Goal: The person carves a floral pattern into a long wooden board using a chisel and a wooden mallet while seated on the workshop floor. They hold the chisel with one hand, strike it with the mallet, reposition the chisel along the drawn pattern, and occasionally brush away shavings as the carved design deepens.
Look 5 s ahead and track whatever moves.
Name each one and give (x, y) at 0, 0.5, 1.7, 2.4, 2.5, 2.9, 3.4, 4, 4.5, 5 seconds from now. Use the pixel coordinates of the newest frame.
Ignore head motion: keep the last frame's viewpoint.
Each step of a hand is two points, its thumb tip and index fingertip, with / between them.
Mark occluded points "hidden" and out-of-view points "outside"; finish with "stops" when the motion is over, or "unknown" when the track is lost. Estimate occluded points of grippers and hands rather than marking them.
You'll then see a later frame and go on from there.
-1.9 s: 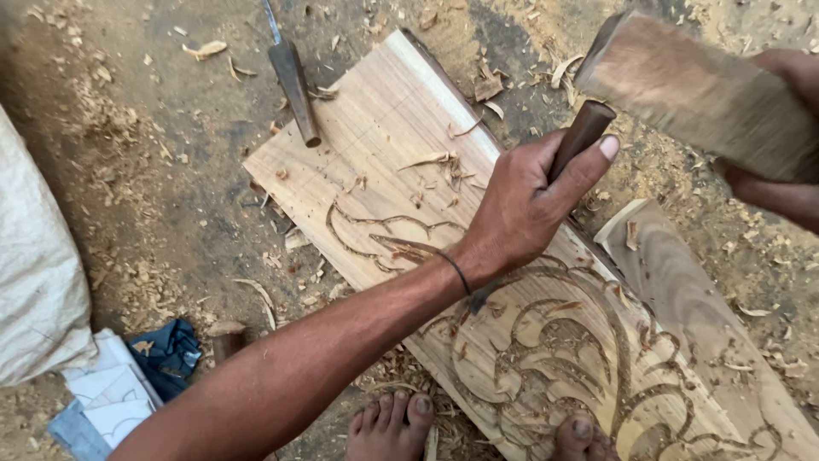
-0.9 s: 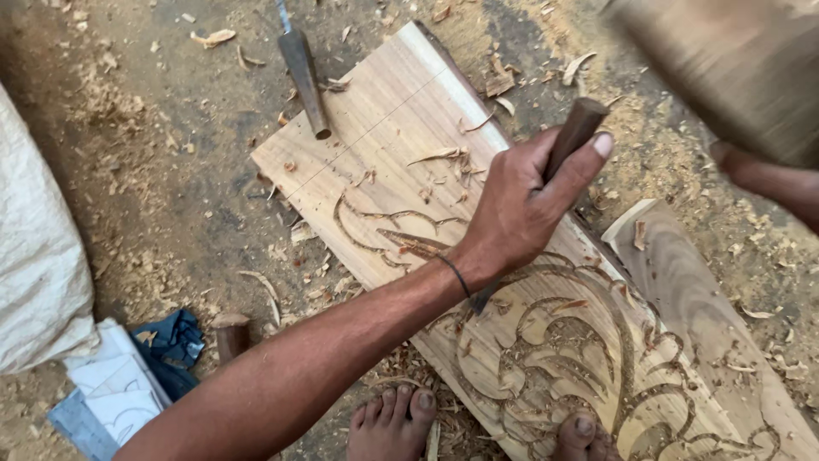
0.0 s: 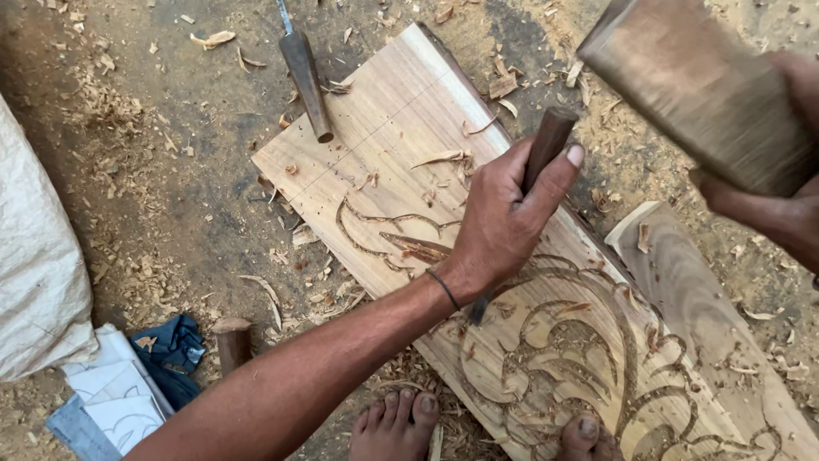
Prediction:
wooden-handled steel chisel: (522, 205) (484, 166) (422, 175) (463, 243) (455, 245) (429, 264) (428, 276) (446, 270) (461, 268) (488, 260)
wooden block mallet: (723, 109) (699, 209) (623, 317) (607, 346) (609, 349) (620, 351) (585, 196) (610, 186) (645, 192) (708, 208)
left hand: (574, 160)/(563, 186) (523, 102)/(521, 138) (447, 95)/(437, 113) (477, 180)/(461, 204) (467, 181)/(454, 204) (423, 211)/(417, 220) (424, 229)/(407, 199) (447, 221)/(441, 228) (466, 216)/(461, 230) (509, 214)/(504, 222)
right hand: (684, 185)/(706, 96) (696, 254)/(708, 174) (602, 364)/(653, 289) (583, 393)/(641, 344) (585, 394)/(646, 343) (595, 396)/(653, 342) (577, 194)/(513, 147) (577, 227)/(561, 88) (601, 209)/(617, 142) (663, 250)/(664, 142)

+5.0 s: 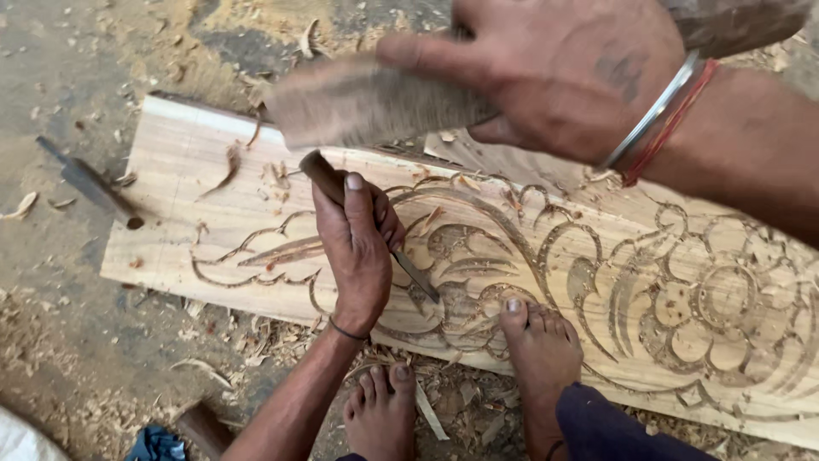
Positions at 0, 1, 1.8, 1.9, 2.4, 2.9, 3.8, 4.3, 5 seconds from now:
wooden-handled steel chisel: (369, 225) (395, 205) (385, 215) (385, 213) (385, 213) (406, 208) (455, 235) (480, 208) (521, 232)
wooden block mallet: (467, 74) (589, 86) (502, 87) (506, 78) (499, 72) (543, 83) (610, 158) (635, 152) (700, 159)
left hand: (353, 180)/(363, 188) (396, 151)/(402, 163) (378, 155)/(384, 163) (375, 152)/(383, 166) (374, 151)/(382, 164) (414, 151)/(417, 154) (492, 193)/(489, 206) (512, 150)/(523, 148) (607, 208)/(561, 240)
right hand: (472, 127)/(390, 51) (582, 152)/(586, 28) (496, 147)/(452, 54) (480, 136)/(433, 29) (469, 132)/(433, 4) (525, 147)/(503, 25) (626, 208)/(604, 114) (625, 207)/(653, 115) (666, 217)/(680, 167)

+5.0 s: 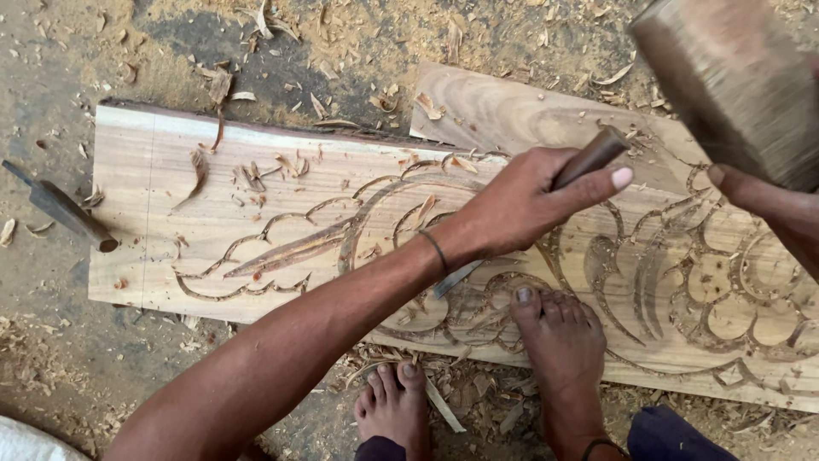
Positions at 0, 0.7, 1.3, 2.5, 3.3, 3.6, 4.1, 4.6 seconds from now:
wooden-handled steel chisel: (531, 210) (531, 217) (429, 191) (446, 288) (428, 264) (435, 246) (391, 212) (292, 226)
wooden block mallet: (742, 102) (694, 127) (667, 91) (644, 229) (633, 217) (648, 182) (633, 158) (566, 127)
left hand: (627, 178)/(577, 214) (616, 193)/(588, 215) (456, 135)/(459, 161) (502, 284)/(477, 301) (471, 241)/(467, 261) (483, 224)/(468, 255) (391, 161)/(390, 140) (261, 177)/(278, 175)
right hand: (700, 175)/(717, 114) (679, 189)/(693, 101) (646, 163)/(662, 71) (653, 286)/(632, 211) (665, 288)/(645, 195) (675, 261)/(672, 139) (649, 229)/(660, 108) (579, 203)/(576, 80)

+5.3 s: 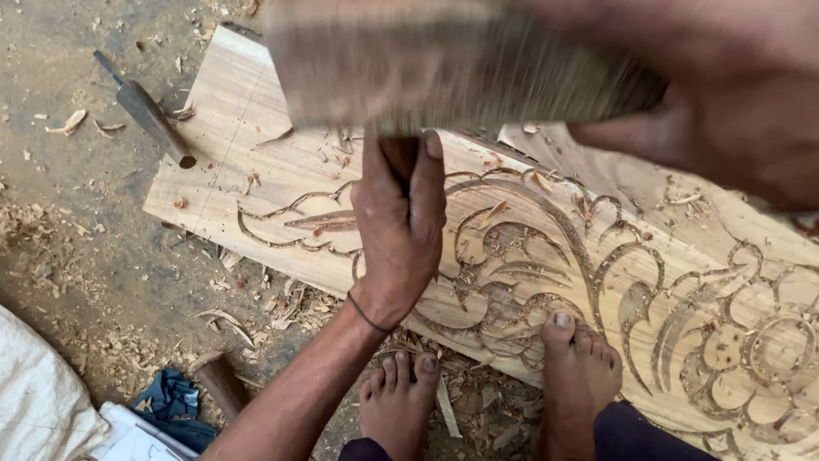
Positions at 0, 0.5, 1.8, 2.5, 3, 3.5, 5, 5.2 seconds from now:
wooden-handled steel chisel: (412, 195) (386, 188) (416, 188) (458, 178) (459, 187) (450, 194) (405, 249) (398, 278)
wooden block mallet: (525, 64) (481, 28) (520, 24) (600, 58) (612, 64) (598, 47) (555, 139) (532, 172)
left hand: (427, 144)/(424, 143) (387, 137)/(392, 139) (421, 125)/(430, 128) (491, 117)/(489, 136) (494, 127)/(492, 142) (478, 131)/(480, 147) (403, 209)/(405, 211) (390, 249)/(391, 241)
right hand: (555, 299)/(568, 281) (562, 331)/(567, 321) (554, 328)/(558, 317) (624, 127)/(636, 19) (636, 139)/(640, 10) (621, 130)/outside (554, 195)/(473, 91) (551, 251)/(496, 101)

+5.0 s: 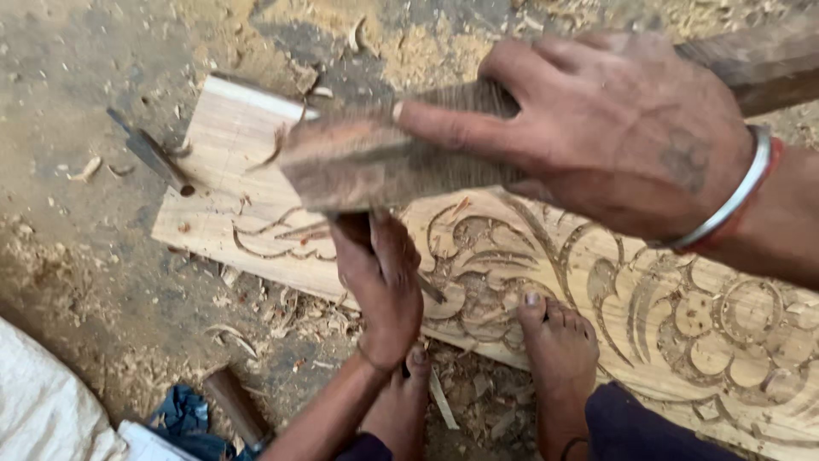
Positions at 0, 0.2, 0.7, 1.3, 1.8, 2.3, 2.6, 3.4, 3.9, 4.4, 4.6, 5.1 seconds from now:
wooden-handled steel chisel: (386, 251) (381, 276) (383, 263) (385, 273) (374, 307) (359, 266) (295, 276) (244, 187) (115, 85) outside outside outside
wooden block mallet: (493, 134) (474, 162) (523, 144) (499, 172) (503, 219) (585, 177) (624, 216) (618, 147) (443, 151) (273, 86) (265, 62) (225, 77)
left hand: (379, 213)/(385, 218) (369, 248)/(373, 245) (382, 240)/(385, 234) (390, 252)/(389, 247) (400, 291)/(405, 292) (374, 251)/(372, 239) (259, 247)/(264, 227) (193, 133)/(224, 129) (40, 16)/(106, 53) (428, 346)/(434, 345) (417, 346)/(426, 344) (386, 438)/(389, 425)
right hand: (505, 184)/(415, 102) (507, 231)/(428, 105) (559, 234)/(518, 83) (507, 191)/(418, 161) (500, 232)/(403, 229) (599, 250)/(605, 141) (626, 268)/(649, 181) (630, 213)/(635, 95) (487, 183)/(431, 104) (330, 107)/(265, 49) (318, 91)/(251, 27) (284, 98)/(226, 38)

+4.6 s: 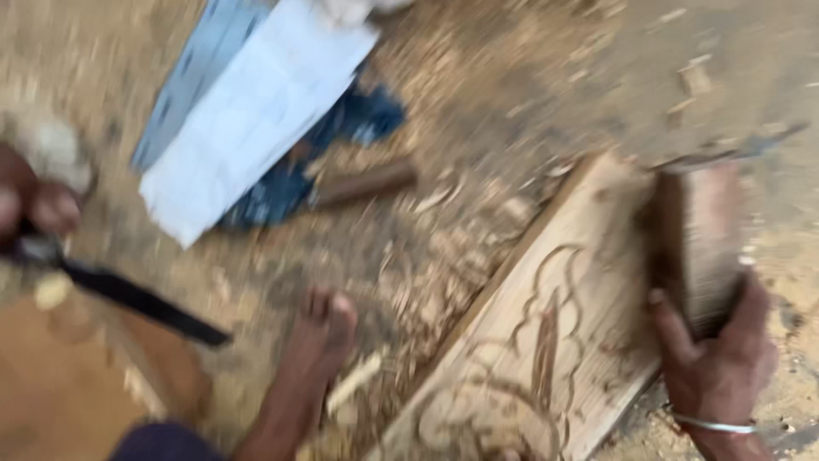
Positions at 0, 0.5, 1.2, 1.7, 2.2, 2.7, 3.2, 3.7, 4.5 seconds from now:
wooden-handled steel chisel: (32, 247) (90, 222) (116, 292) (382, 363) (377, 355) (369, 411) (384, 420) (366, 428) (352, 429)
wooden block mallet: (701, 256) (695, 200) (664, 201) (712, 185) (710, 182) (451, 260) (261, 412) outside outside
left hand: (336, 284)/(331, 282) (282, 317)/(271, 272) (98, 238)/(145, 237) (322, 330)/(358, 349) (321, 334)/(361, 346) (311, 409)/(360, 411) (329, 407)/(371, 410) (318, 414)/(360, 421) (296, 417)/(348, 423)
right hand: (649, 295)/(744, 260) (648, 247)/(736, 217) (645, 250)/(708, 195) (684, 239)/(759, 190) (683, 236)/(757, 185) (509, 295)/(428, 219) (278, 413)/outside (231, 392)/outside (295, 400)/(135, 449)

